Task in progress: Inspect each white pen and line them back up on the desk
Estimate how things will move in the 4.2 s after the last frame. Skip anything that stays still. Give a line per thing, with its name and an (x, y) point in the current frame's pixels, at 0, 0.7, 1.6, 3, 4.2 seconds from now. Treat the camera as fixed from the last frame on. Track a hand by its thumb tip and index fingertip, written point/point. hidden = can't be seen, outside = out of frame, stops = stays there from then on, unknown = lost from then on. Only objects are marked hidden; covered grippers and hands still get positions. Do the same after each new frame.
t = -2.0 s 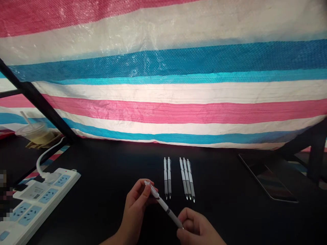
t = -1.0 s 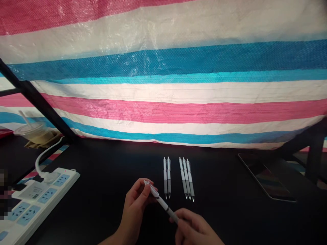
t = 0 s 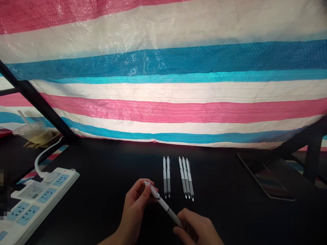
white pen with gray grip: (165, 206) (164, 204) (158, 203) (158, 201) (161, 175)
left hand: (150, 183)/(154, 186) (152, 182)/(155, 187) (156, 180)/(154, 170) (156, 179)/(151, 171) (165, 161)/(162, 152)
right hand: (171, 226)/(179, 233) (176, 216)/(182, 239) (176, 218)/(163, 228) (174, 213)/(163, 225) (173, 237)/(166, 233)

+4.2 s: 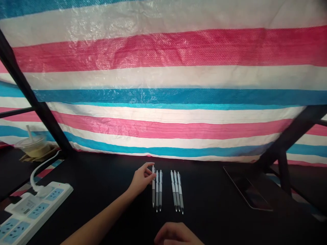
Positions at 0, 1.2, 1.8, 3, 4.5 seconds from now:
white pen with gray grip: (174, 190) (172, 198) (164, 207) (156, 220) (156, 225)
left hand: (157, 174)/(155, 165) (141, 193)/(139, 185) (148, 196)/(149, 192) (146, 198)/(149, 199) (147, 206)/(148, 208)
right hand: (160, 243)/(155, 244) (170, 234)/(161, 222) (182, 212)/(185, 221) (161, 243)/outside unknown

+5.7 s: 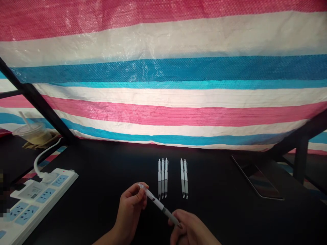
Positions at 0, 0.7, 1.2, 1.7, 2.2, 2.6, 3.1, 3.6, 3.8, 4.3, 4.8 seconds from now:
white pen with gray grip: (160, 206) (159, 204) (156, 201) (156, 199) (160, 203) (160, 203) (160, 204) (160, 204) (160, 204) (159, 209) (154, 201)
left hand: (147, 187)/(148, 188) (141, 181)/(144, 182) (135, 178)/(138, 179) (136, 179)/(139, 180) (152, 191)/(155, 196) (150, 191)/(154, 195) (149, 191)/(153, 196) (150, 192)/(154, 197) (150, 192)/(153, 196) (150, 196)/(153, 201) (151, 182)/(149, 169)
right hand: (173, 211)/(172, 223) (176, 224)/(179, 223) (180, 223)/(182, 222) (179, 221)/(181, 223) (173, 214)/(174, 225) (176, 209)/(172, 223) (175, 206)/(172, 227) (175, 206)/(174, 226) (173, 210)/(173, 226) (173, 216)/(178, 244) (174, 218)/(159, 216)

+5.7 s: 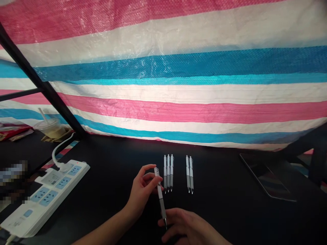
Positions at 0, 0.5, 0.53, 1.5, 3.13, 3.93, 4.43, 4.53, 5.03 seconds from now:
white pen with gray grip: (160, 197) (160, 195) (160, 195) (159, 183) (163, 173) stops
white pen with gray grip: (188, 174) (188, 174) (188, 174) (188, 174) (185, 176) (193, 191) (183, 200) (178, 200) (171, 206)
left hand: (160, 176)/(156, 165) (158, 175)/(154, 165) (158, 175)/(154, 165) (160, 167)/(156, 156) (161, 189)/(164, 189) (164, 194)/(163, 182) (169, 203)/(169, 199) (166, 199)/(165, 199) (157, 194)/(160, 199)
right hand: (180, 209)/(163, 214) (181, 208)/(165, 216) (181, 208)/(165, 217) (177, 221)/(170, 238) (183, 197)/(179, 199) (217, 189)/(220, 187) (210, 192)/(210, 192) (204, 196)/(201, 193) (182, 212)/(175, 218)

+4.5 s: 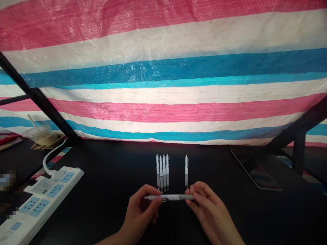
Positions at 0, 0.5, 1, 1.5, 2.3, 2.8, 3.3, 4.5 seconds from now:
white pen with gray grip: (172, 197) (166, 204) (166, 204) (164, 203) (163, 201) (163, 200) (165, 198) (164, 196)
left hand: (160, 197)/(160, 197) (152, 194)/(155, 198) (152, 193)/(154, 202) (149, 194)/(151, 201) (147, 193)/(150, 198) (147, 193)/(149, 199) (147, 191)/(149, 196) (153, 197)/(150, 197)
right hand: (196, 191)/(194, 189) (175, 208)/(170, 215) (183, 212)/(171, 200) (178, 196)/(182, 221) (183, 191)/(188, 215) (183, 192)/(184, 212) (185, 197)/(187, 204) (181, 199)/(179, 199)

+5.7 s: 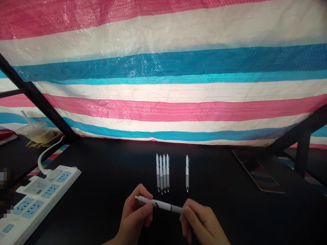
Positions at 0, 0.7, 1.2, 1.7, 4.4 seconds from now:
white pen with gray grip: (163, 205) (163, 204) (162, 200) (156, 201) (155, 175)
left hand: (151, 200)/(149, 201) (151, 199)/(149, 199) (155, 191)/(158, 190) (155, 184)/(153, 169) (159, 162)/(155, 152)
right hand: (180, 204)/(179, 219) (178, 211)/(177, 223) (171, 214)/(170, 223) (170, 213)/(164, 214) unknown

